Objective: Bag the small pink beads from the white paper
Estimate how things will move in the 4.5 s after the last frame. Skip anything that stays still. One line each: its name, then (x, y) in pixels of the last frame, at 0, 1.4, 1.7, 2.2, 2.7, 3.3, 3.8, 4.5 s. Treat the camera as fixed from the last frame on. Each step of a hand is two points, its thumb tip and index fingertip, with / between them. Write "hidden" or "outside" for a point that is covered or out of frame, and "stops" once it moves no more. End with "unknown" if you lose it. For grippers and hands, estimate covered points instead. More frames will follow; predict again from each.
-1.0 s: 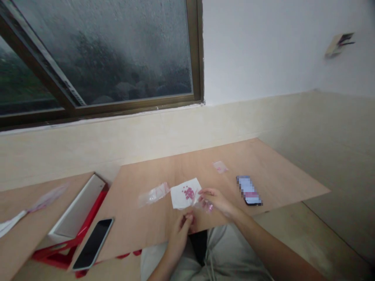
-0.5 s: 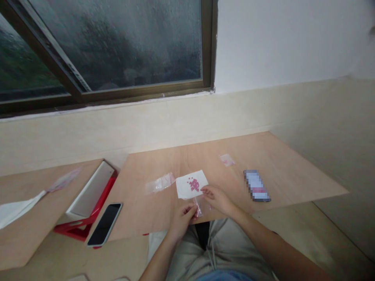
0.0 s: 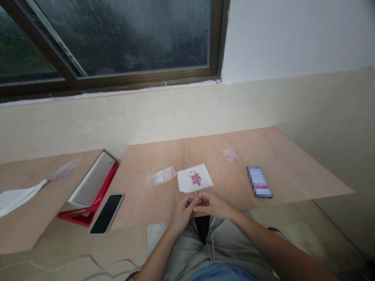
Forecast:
small clear zip bag: (197, 200) (197, 202) (200, 200) (200, 203) (199, 200) (198, 201) (198, 201) (189, 195)
right hand: (196, 210)/(199, 207) (201, 202)/(201, 207) (203, 201)/(204, 205) (202, 201)/(209, 205) (201, 196)/(210, 202) (200, 212)/(202, 213) unknown

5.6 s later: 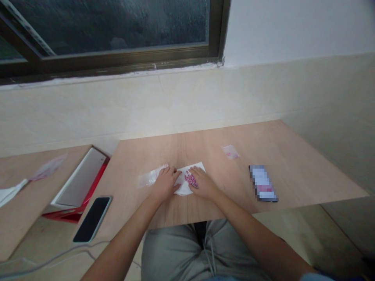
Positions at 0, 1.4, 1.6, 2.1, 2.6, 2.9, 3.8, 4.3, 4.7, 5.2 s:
small clear zip bag: (178, 179) (160, 176) (159, 173) (159, 173) (159, 173) (159, 173) hidden hidden hidden hidden
small clear zip bag: (231, 152) (231, 152) (231, 152) (231, 152) (223, 150) (227, 149) (200, 215) (187, 211) (193, 221) (193, 218)
left hand: (180, 184)/(183, 173) (159, 182)/(159, 174) (159, 183)/(159, 173) (164, 186)/(162, 174) (162, 184)/(153, 169) (158, 183)/(151, 169) (197, 219)/(198, 222) (189, 208)/(188, 217) (194, 217)/(196, 226) (194, 216)/(194, 225)
right hand: (191, 185)/(188, 171) (191, 186)/(187, 174) (191, 186)/(188, 174) (190, 186)/(187, 174) (221, 153)/(223, 147) (227, 150)/(226, 152) (199, 202)/(199, 200) (195, 205)/(197, 203) (193, 226)/(198, 224) (192, 221)/(195, 223)

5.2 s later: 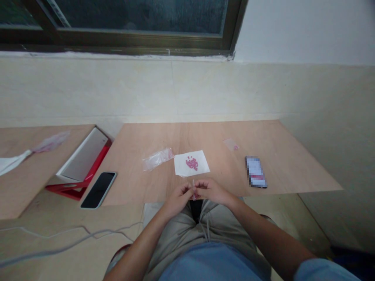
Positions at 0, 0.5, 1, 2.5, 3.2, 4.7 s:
small clear zip bag: (194, 189) (195, 190) (197, 183) (180, 163) (171, 155) (184, 162)
left hand: (195, 188)/(194, 195) (193, 194)/(195, 195) (191, 187)/(190, 180) (180, 168)/(181, 160) (174, 154)/(176, 152) (182, 164)/(186, 158)
right hand: (193, 191)/(195, 194) (196, 190)/(198, 193) (201, 186)/(202, 188) (185, 173)/(188, 154) stops

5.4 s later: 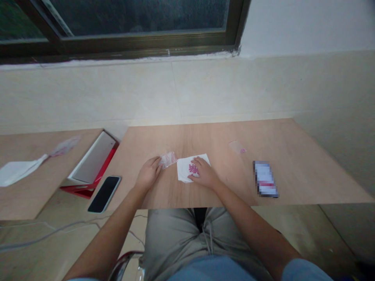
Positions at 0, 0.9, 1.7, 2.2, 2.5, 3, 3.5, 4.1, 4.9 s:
small clear zip bag: (237, 147) hidden (205, 199) (204, 194) (194, 192) (198, 199) (198, 200) stops
left hand: (163, 165)/(163, 158) (168, 173)/(162, 158) (200, 193)/(202, 196) (196, 192)/(195, 197) (196, 192)/(193, 197) (198, 197)/(199, 204) (199, 198)/(200, 207) (199, 200)/(200, 210) (201, 202)/(200, 208)
right hand: (190, 177)/(191, 161) (231, 145)/(231, 145) (205, 192)/(204, 191) (203, 184)/(203, 185) (203, 186)/(204, 183) (196, 206)/(203, 205) (198, 201)/(201, 208) (197, 204)/(202, 209) (199, 202)/(203, 209)

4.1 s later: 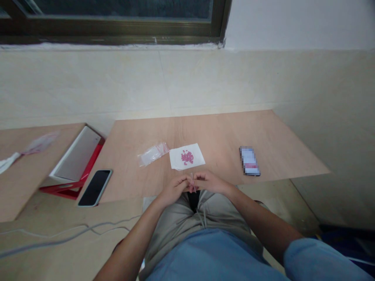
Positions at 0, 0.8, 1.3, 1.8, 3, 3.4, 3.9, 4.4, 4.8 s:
small clear zip bag: (192, 183) (192, 183) (192, 182) (192, 183) (192, 178) (172, 170) (186, 182) (186, 182) (185, 176)
left hand: (192, 181)/(193, 189) (193, 183)/(193, 188) (193, 182)/(193, 187) (190, 184)/(192, 185) (195, 182)/(193, 172) (170, 161)/(173, 159) (189, 174)/(193, 173) (190, 175)/(194, 173) (186, 170)/(187, 168)
right hand: (190, 183)/(195, 189) (192, 182)/(195, 188) (191, 183)/(194, 188) (192, 184)/(195, 189) (195, 175)/(198, 181) (198, 167)/(199, 170) (194, 178)/(190, 178) (194, 178)/(193, 179) (195, 175)/(192, 164)

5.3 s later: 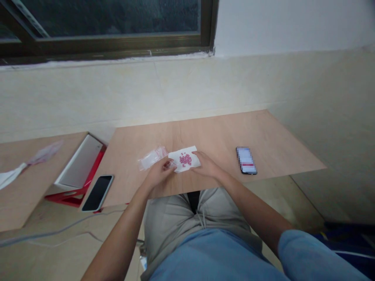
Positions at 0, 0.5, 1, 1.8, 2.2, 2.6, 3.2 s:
small clear zip bag: (172, 165) (175, 158) (163, 154) (155, 156) stops
left hand: (176, 167)/(175, 161) (177, 164)/(178, 158) (165, 150)/(167, 150) (156, 164)/(152, 155) (157, 164)/(151, 154) (165, 164)/(158, 150) (185, 191)/(193, 178)
right hand: (191, 169)/(191, 154) (182, 170)/(182, 152) (182, 167)/(183, 150) (181, 166)/(182, 152) (181, 165)/(182, 151) (188, 167)/(187, 156) (188, 196)/(179, 186)

